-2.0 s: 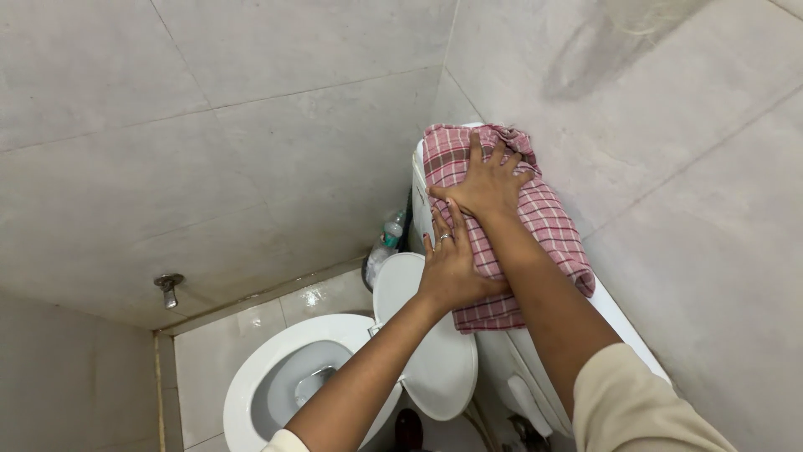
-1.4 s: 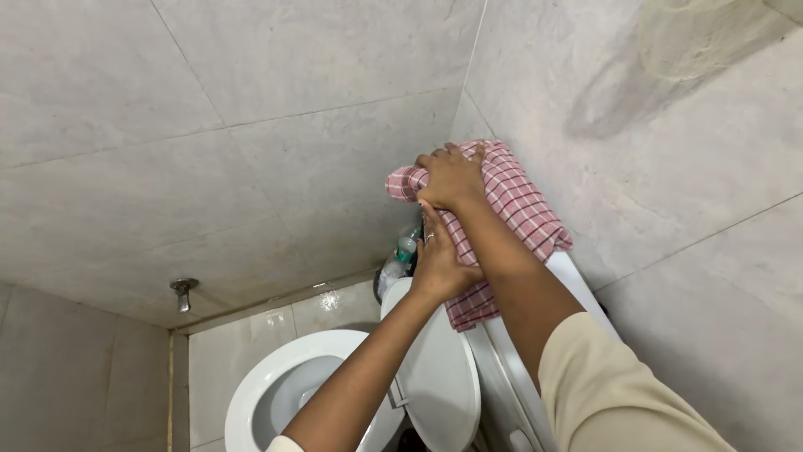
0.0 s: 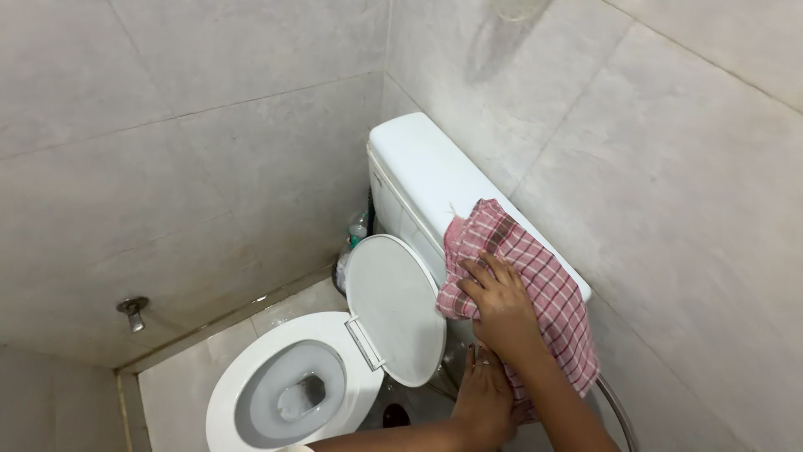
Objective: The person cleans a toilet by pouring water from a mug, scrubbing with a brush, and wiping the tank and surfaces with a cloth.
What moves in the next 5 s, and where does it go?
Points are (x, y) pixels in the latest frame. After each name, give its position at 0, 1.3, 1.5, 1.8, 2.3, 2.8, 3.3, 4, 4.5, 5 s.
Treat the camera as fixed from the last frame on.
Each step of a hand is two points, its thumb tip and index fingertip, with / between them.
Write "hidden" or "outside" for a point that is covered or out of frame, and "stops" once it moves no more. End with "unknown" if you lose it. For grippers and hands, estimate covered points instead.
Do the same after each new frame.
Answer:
pink checkered cloth: (527, 291) (560, 131) (515, 113) (498, 127) (570, 208) (649, 320) (590, 411) (591, 427) outside (506, 451)
left hand: (527, 413)/(491, 350) (483, 229)/(473, 189) (474, 209)/(461, 171) (467, 213)/(452, 179) (500, 243)/(490, 206) (532, 293)/(534, 260) (561, 357)/(590, 334) outside/(581, 408) outside/(559, 437) outside
right hand: (484, 316)/(462, 286) (483, 127)/(501, 64) (453, 119)/(457, 64) (455, 133)/(442, 112) (521, 197)/(506, 176) (586, 302)/(581, 272) (552, 367)/(592, 340) (592, 423)/(627, 404) outside/(624, 448) (520, 451)/outside

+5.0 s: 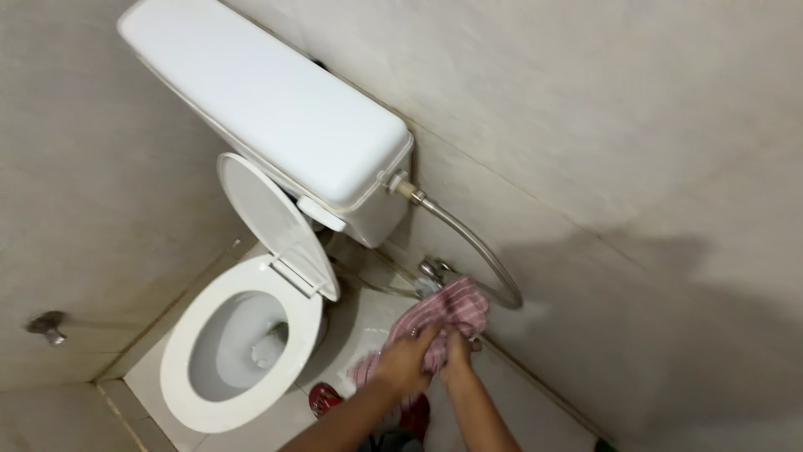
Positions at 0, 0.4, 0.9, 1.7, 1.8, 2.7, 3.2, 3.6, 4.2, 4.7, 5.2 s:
pink checkered cloth: (429, 326) (349, 251) (370, 250) (343, 282) (346, 313) (391, 263) (327, 216) (357, 272) (324, 172) (322, 171) (270, 125)
left hand: (426, 375)/(440, 321) (352, 306)/(355, 275) (380, 271)/(390, 248) (363, 317)/(378, 287) (349, 345)/(362, 297) (413, 309)/(397, 262) (357, 282)/(318, 250) (363, 326)/(362, 276) (297, 199)/(296, 138) (321, 200)/(291, 126) (254, 131)/(206, 86)
right hand: (447, 321)/(458, 327) (402, 223)/(388, 224) (428, 216)/(423, 210) (378, 252)/(380, 252) (368, 280)/(378, 278) (386, 255)/(364, 228) (316, 215)/(290, 172) (363, 244)/(339, 210) (327, 122)/(390, 69) (292, 108)/(362, 68) (204, 77)/(251, 12)

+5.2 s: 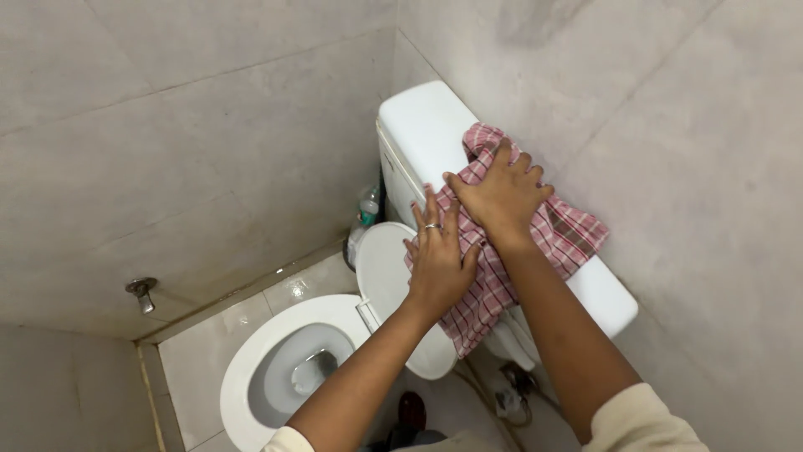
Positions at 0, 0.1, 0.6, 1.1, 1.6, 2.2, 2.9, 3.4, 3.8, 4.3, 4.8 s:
pink checkered cloth: (496, 245) (485, 221) (444, 162) (435, 168) (471, 207) (545, 311) (530, 278) (456, 182) (428, 154) (464, 194) (546, 303)
left hand: (482, 247)/(457, 194) (474, 227)/(440, 178) (436, 158)/(378, 139) (422, 160)/(374, 146) (468, 223)/(412, 216) (558, 348)/(500, 293) (518, 295)/(512, 223) (439, 183)/(407, 144) (408, 144)/(372, 125) (449, 202)/(410, 189) (528, 332)/(481, 299)
right hand: (449, 180)/(511, 141) (433, 163)/(494, 124) (390, 115)/(439, 78) (377, 134)/(375, 94) (409, 201)/(398, 158) (509, 277)/(524, 223) (510, 222)/(575, 194) (412, 130)/(450, 89) (379, 121)/(393, 75) (410, 186)/(396, 129) (482, 296)/(485, 226)

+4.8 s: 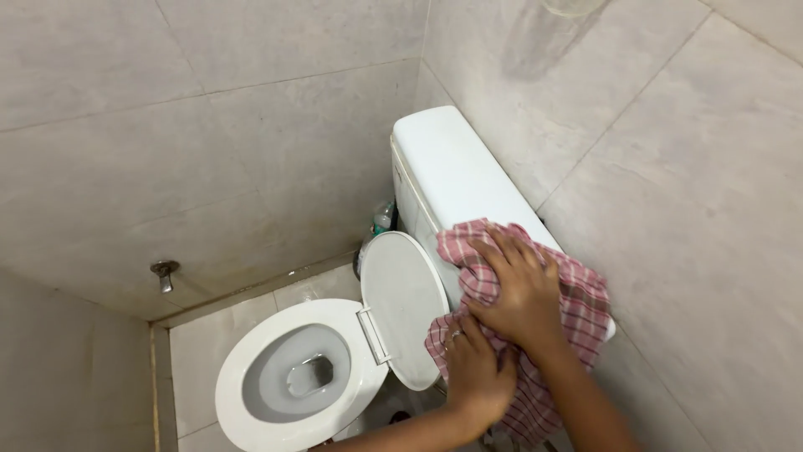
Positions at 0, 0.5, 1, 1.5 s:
pink checkered cloth: (527, 320) (540, 369) (596, 307) (497, 285)
left hand: (509, 348)/(468, 311) (531, 439)/(528, 380) (599, 374)/(617, 276) (507, 351)/(464, 257)
right hand: (466, 306)/(475, 241) (535, 381)/(552, 346) (645, 251)/(627, 237) (464, 253)/(497, 194)

